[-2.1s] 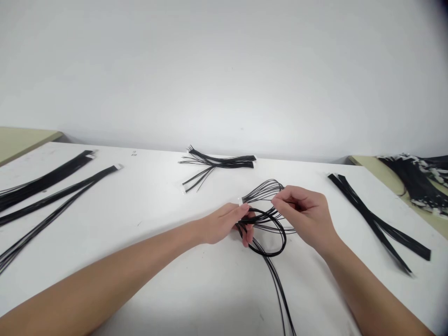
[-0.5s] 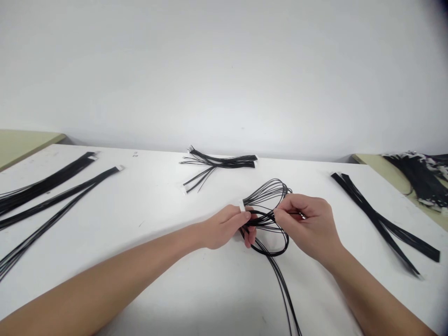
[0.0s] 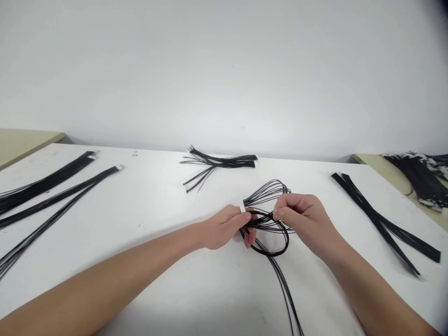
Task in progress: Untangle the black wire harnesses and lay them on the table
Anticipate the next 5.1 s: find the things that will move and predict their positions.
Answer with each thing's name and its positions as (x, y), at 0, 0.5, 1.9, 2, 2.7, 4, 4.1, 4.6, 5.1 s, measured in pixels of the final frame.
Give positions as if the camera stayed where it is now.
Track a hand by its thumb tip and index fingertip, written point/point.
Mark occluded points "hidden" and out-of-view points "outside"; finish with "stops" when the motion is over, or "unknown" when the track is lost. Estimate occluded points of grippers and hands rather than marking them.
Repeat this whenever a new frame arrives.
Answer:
black wire harness with white connectors: (265, 218) (264, 221) (258, 202) (258, 202) (258, 203) (256, 195) (256, 195) (259, 202) (263, 218)
left hand: (255, 213)/(254, 246) (255, 214)/(254, 248) (239, 192)/(244, 209) (238, 191)/(244, 209) (241, 193)/(248, 212) (241, 190)/(247, 204) (241, 191)/(247, 204) (242, 196)/(247, 211) (252, 207)/(250, 233)
right hand: (276, 214)/(284, 224) (267, 209)/(267, 214) (274, 195)/(284, 211) (272, 196)/(282, 214) (272, 190)/(275, 204) (265, 208)/(269, 211) (268, 209)/(270, 209) (312, 178)/(304, 171) (306, 185)/(300, 183)

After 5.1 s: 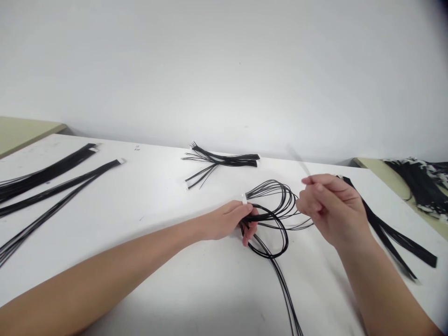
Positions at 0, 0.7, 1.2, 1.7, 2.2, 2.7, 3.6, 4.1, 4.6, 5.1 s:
black wire harness with white connectors: (266, 217) (269, 217) (269, 217) (268, 218) (267, 220) (266, 222) (264, 224) (264, 213) (261, 203) (257, 194)
left hand: (254, 205)/(252, 231) (257, 209)/(255, 237) (256, 208)/(254, 234) (255, 208)/(255, 234) (257, 211)/(255, 238) (258, 212)/(254, 242) (258, 214)/(253, 244) (249, 201)/(252, 225) (243, 192)/(250, 210) (240, 190)/(248, 201)
right hand: (311, 185)/(305, 183) (286, 203)/(287, 211) (282, 201)/(281, 208) (283, 196)/(278, 200) (274, 206)/(270, 210) (267, 205)/(261, 211) (264, 207)/(254, 212) (278, 196)/(274, 180) (291, 178)/(290, 187) (264, 208)/(274, 213)

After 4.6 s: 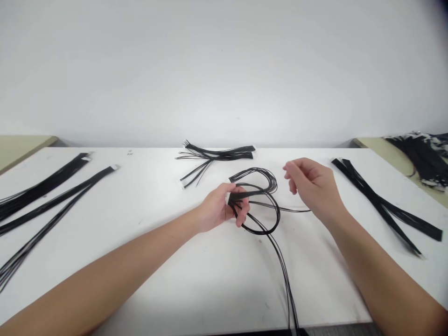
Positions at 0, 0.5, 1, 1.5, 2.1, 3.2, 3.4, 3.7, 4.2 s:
black wire harness with white connectors: (255, 195) (251, 187) (249, 187) (251, 186) (252, 189) (255, 194) (255, 196) (255, 194) (257, 203)
left hand: (237, 186)/(245, 203) (234, 184)/(242, 195) (234, 184)/(242, 194) (235, 184)/(244, 194) (236, 185)/(246, 196) (237, 189)/(244, 204) (237, 189)/(243, 205) (237, 189)/(239, 203) (241, 193)/(243, 211)
right hand: (285, 166)/(285, 176) (258, 200)/(270, 204) (252, 211)/(254, 208) (255, 206)/(254, 211) (254, 206)/(252, 210) (314, 164)/(305, 160) (312, 158)/(306, 155) (310, 153)/(307, 158) (309, 154)/(307, 157)

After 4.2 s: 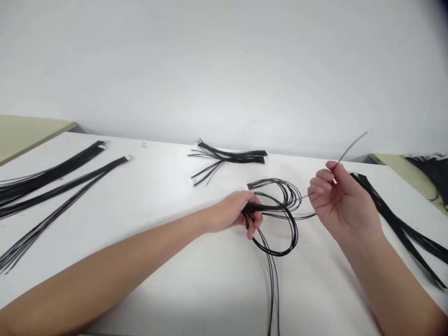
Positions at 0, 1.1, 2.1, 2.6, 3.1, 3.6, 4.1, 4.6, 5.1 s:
black wire harness with white connectors: (272, 209) (282, 211) (281, 211) (278, 209) (277, 207) (274, 205) stops
left hand: (254, 197)/(256, 216) (265, 223)/(261, 245) (271, 223)/(265, 244) (267, 220)/(261, 243) (271, 225)/(264, 246) (269, 219)/(264, 248) (267, 216)/(264, 246) (255, 196)/(258, 216) (251, 193)/(261, 217)
right hand: (333, 164)/(330, 168) (298, 215)/(305, 229) (299, 219)/(305, 235) (285, 212)/(280, 216) (280, 214)/(271, 222) (277, 216)/(266, 218) (274, 212)/(268, 216) (292, 185)/(296, 191) (297, 180)/(297, 185)

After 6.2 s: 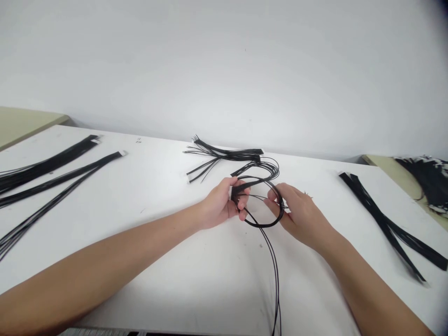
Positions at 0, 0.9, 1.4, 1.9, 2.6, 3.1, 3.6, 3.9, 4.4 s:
black wire harness with white connectors: (257, 185) (258, 189) (261, 194) (264, 204) (269, 210) (274, 210) (273, 210) (272, 212) (270, 213)
left hand: (238, 180)/(246, 192) (241, 184)/(249, 196) (241, 187)/(250, 202) (247, 194)/(251, 218) (258, 211)/(253, 237) (258, 212)/(255, 229) (258, 211)/(255, 227) (257, 211)/(254, 237) (258, 211)/(255, 238)
right hand: (269, 201)/(275, 205) (312, 176)/(311, 180) (325, 174)/(315, 170) (344, 166)/(332, 159) (283, 202)/(281, 203) (284, 199)/(282, 203) (285, 199)/(281, 203) stops

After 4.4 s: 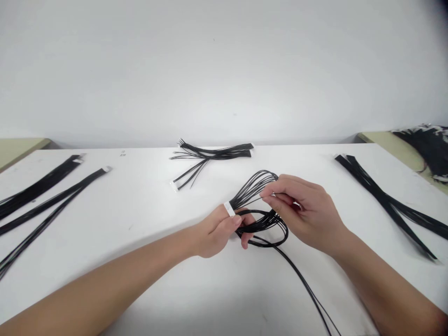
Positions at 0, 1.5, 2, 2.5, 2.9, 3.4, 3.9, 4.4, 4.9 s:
black wire harness with white connectors: (259, 215) (257, 217) (257, 214) (253, 201) (243, 186) (242, 185) (243, 185) (246, 187) (248, 188)
left hand: (246, 215)/(248, 243) (246, 217)/(243, 248) (244, 204)/(247, 238) (233, 193)/(242, 215) (224, 184)/(234, 195) (224, 184)/(234, 196) (225, 184)/(236, 195) (227, 185)/(238, 195) (229, 186)/(240, 198)
right hand: (271, 197)/(265, 201) (255, 208)/(249, 216) (263, 199)/(258, 193) (278, 170)/(282, 175) (251, 208)/(264, 212) (248, 210)/(254, 215) (244, 208)/(246, 218) (247, 211)/(249, 215) (250, 210)/(244, 213)

